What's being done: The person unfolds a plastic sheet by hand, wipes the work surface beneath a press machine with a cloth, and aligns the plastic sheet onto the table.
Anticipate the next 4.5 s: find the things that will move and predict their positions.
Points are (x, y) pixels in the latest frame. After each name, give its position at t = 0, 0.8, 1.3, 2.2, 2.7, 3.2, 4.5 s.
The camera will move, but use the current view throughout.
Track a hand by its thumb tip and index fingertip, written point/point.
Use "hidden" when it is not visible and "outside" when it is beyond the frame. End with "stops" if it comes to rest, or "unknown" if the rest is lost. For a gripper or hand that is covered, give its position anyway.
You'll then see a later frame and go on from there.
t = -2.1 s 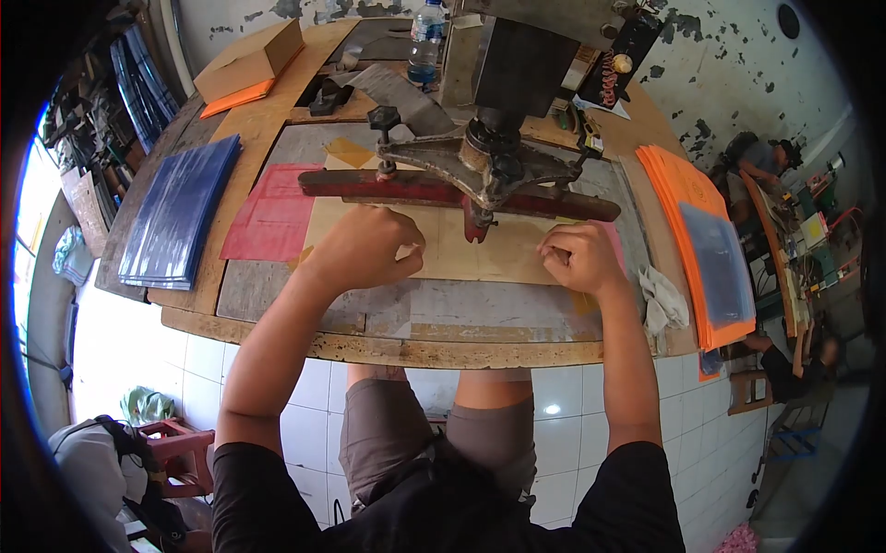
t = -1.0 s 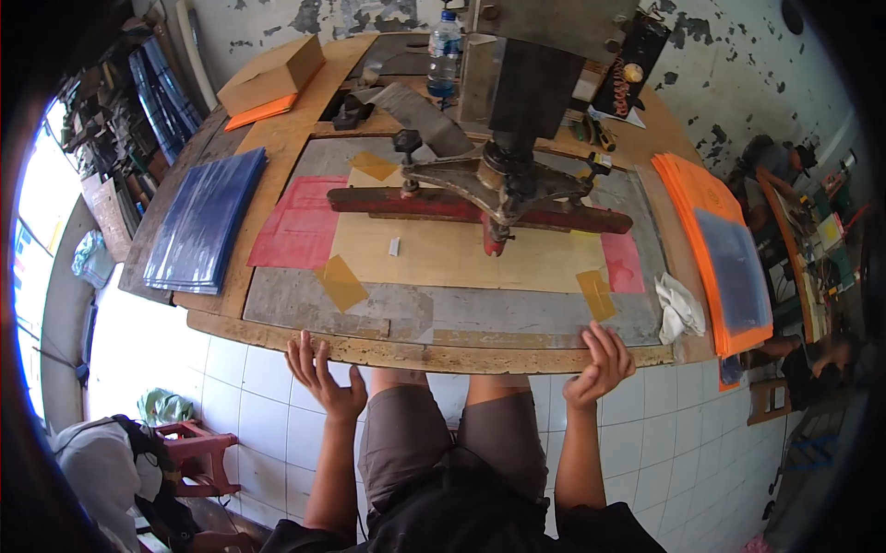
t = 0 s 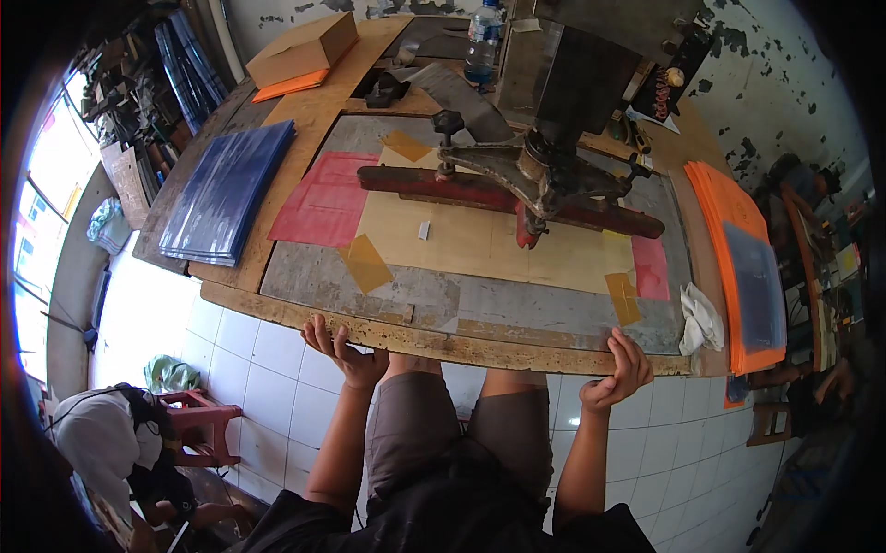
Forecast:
clear plastic sheet: (533, 312) (533, 312) (533, 312) (533, 312) (539, 328) (550, 328) (540, 336)
white cloth: (699, 319) (699, 319) (699, 319) (699, 319) (699, 319) (695, 309) (546, 286)
left hand: (372, 333)/(341, 325) (377, 332)/(342, 326) (379, 332)/(344, 326) (378, 332)/(343, 322) (361, 342)/(349, 317) (479, 357)/(489, 327) (521, 396)/(543, 359)
right hand: (612, 377)/(611, 340) (603, 379)/(615, 341) (525, 380)/(543, 358) (556, 362)/(539, 344) (584, 424)/(580, 408) (691, 316)/(708, 297) (553, 314)/(551, 290)

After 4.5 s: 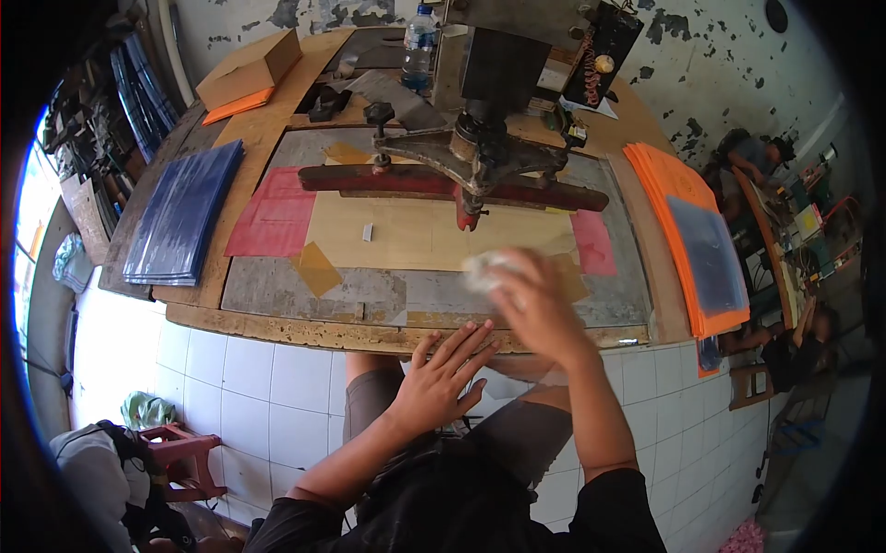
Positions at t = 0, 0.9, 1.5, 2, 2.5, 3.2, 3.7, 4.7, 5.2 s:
clear plastic sheet: (491, 324) (516, 319) (525, 304) (482, 286) (464, 276) (472, 276) stops
white cloth: (487, 272) (581, 299) (653, 267) (663, 279) stops
left hand: (478, 381)/(494, 342) (487, 386)/(495, 345) (471, 302)/(463, 275) (407, 253)/(402, 242) (371, 224)/(367, 214) (375, 244)/(377, 207) (376, 242)/(379, 211) (377, 237)/(378, 212) (375, 235)/(374, 204)
right hand: (497, 298)/(492, 275) (580, 323)/(582, 304) (648, 272)/(659, 255) (558, 261)/(554, 236) (563, 255)/(566, 240) (580, 252)/(584, 239) (585, 251)/(586, 234) (586, 250)/(593, 232) (586, 251)/(602, 229)

